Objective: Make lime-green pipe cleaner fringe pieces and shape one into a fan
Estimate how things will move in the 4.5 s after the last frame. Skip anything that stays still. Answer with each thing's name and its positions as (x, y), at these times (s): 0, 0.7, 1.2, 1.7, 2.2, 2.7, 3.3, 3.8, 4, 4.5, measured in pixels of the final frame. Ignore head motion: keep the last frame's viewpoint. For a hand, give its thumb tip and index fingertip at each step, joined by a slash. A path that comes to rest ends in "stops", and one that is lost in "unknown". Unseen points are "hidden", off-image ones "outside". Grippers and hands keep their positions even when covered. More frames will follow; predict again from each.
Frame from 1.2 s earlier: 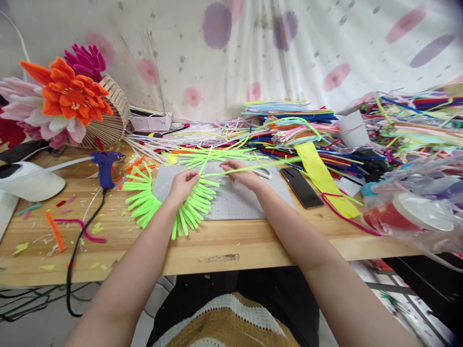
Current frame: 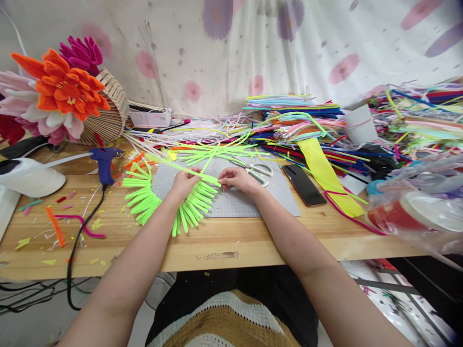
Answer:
left hand: (206, 175)/(202, 172) (206, 175)/(202, 170) (210, 173)/(205, 174) (207, 170)/(202, 175) (209, 171)/(205, 171) (214, 177)/(193, 158) (207, 173)/(194, 159) (208, 172)/(199, 167) (210, 174)/(203, 165) (209, 173)/(201, 162)
right hand: (217, 182)/(219, 180) (216, 181)/(219, 183) (216, 186)/(219, 186) (216, 183)/(220, 184) (220, 173)/(217, 169) (210, 173)/(204, 174) (211, 176)/(211, 179) (209, 170)/(207, 170) (206, 168)/(209, 170) (203, 169)/(207, 169)

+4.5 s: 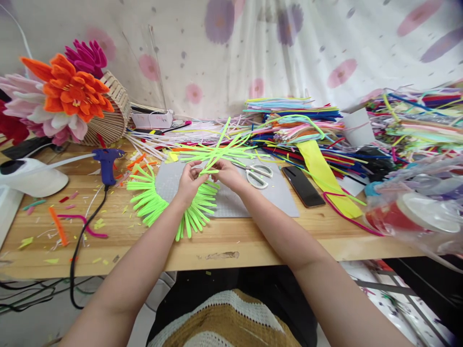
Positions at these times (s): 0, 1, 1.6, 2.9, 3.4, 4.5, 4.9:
left hand: (211, 174)/(202, 163) (206, 181)/(201, 168) (215, 181)/(203, 164) (215, 178)/(209, 175) (216, 182)/(213, 179) (206, 170)/(202, 168) (202, 169)/(195, 169)
right hand: (204, 170)/(208, 170) (211, 182)/(207, 185) (208, 167)/(206, 166) (212, 170)/(214, 176) (215, 174)/(205, 170) (216, 178)/(213, 181) (214, 177)/(213, 183)

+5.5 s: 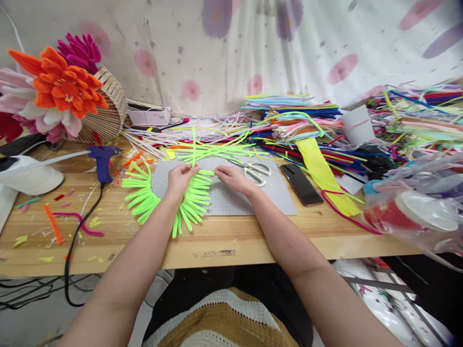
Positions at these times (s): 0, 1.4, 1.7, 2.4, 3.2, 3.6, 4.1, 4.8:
lime-green pipe cleaner fringe: (187, 206) (190, 207) (190, 208) (191, 207) (190, 209) (192, 208) (205, 202) (205, 202)
left hand: (204, 168)/(198, 167) (207, 170)/(203, 168) (213, 180)/(209, 171) (208, 168)/(205, 169) (207, 170)/(203, 171) (207, 167)/(204, 168) (219, 165)/(216, 165) (219, 167)/(216, 166)
right hand: (215, 172)/(212, 178) (215, 180)/(215, 179) (214, 180)/(217, 182) (213, 178)/(218, 179) (211, 178)/(215, 181) (210, 175)/(210, 177) (219, 168)/(220, 171) (217, 173)/(217, 169)

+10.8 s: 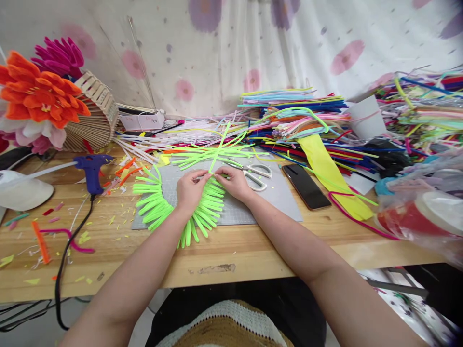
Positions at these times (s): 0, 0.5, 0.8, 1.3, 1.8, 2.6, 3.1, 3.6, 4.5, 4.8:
white-handled scissors: (248, 172) (248, 172) (248, 172) (248, 172) (248, 172) (248, 172) (248, 172) (248, 172) (253, 173) (265, 179)
left hand: (211, 175)/(209, 172) (211, 175)/(208, 171) (211, 175)/(209, 173) (211, 173)/(206, 176) (210, 174)/(209, 174) (211, 181)/(210, 181) (211, 181)/(210, 182) (212, 176)/(209, 175) (214, 182)/(204, 175) (213, 183)/(201, 172)
right hand: (214, 176)/(213, 178) (214, 176)/(212, 178) (213, 176)/(211, 179) (211, 178)/(210, 181) (214, 176)/(212, 178) (213, 182)/(213, 184) (212, 183)/(214, 185) (211, 175)/(215, 178) (257, 179)/(261, 176) (267, 184)/(266, 181)

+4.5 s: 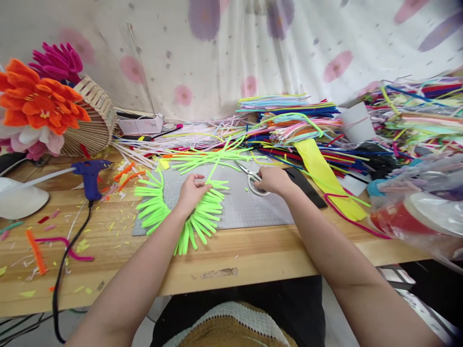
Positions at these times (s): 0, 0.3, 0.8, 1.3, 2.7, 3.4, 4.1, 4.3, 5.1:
white-handled scissors: (252, 176) (264, 182) (224, 184) (223, 186) (225, 184) (247, 174) stops
left hand: (214, 186)/(204, 179) (213, 187)/(201, 176) (211, 184)/(192, 166) (210, 184)/(185, 165) (208, 183)/(185, 160) (205, 176)/(202, 175) (220, 183)/(216, 185) (217, 181)/(213, 184) (214, 177)/(210, 179)
right hand: (256, 183)/(260, 179) (267, 187)/(265, 184) (225, 195)/(227, 181) (225, 190)/(229, 182) (224, 187)/(230, 184) (251, 180)/(251, 172) (221, 185)/(220, 187) (219, 187)/(218, 192) (220, 183)/(224, 193)

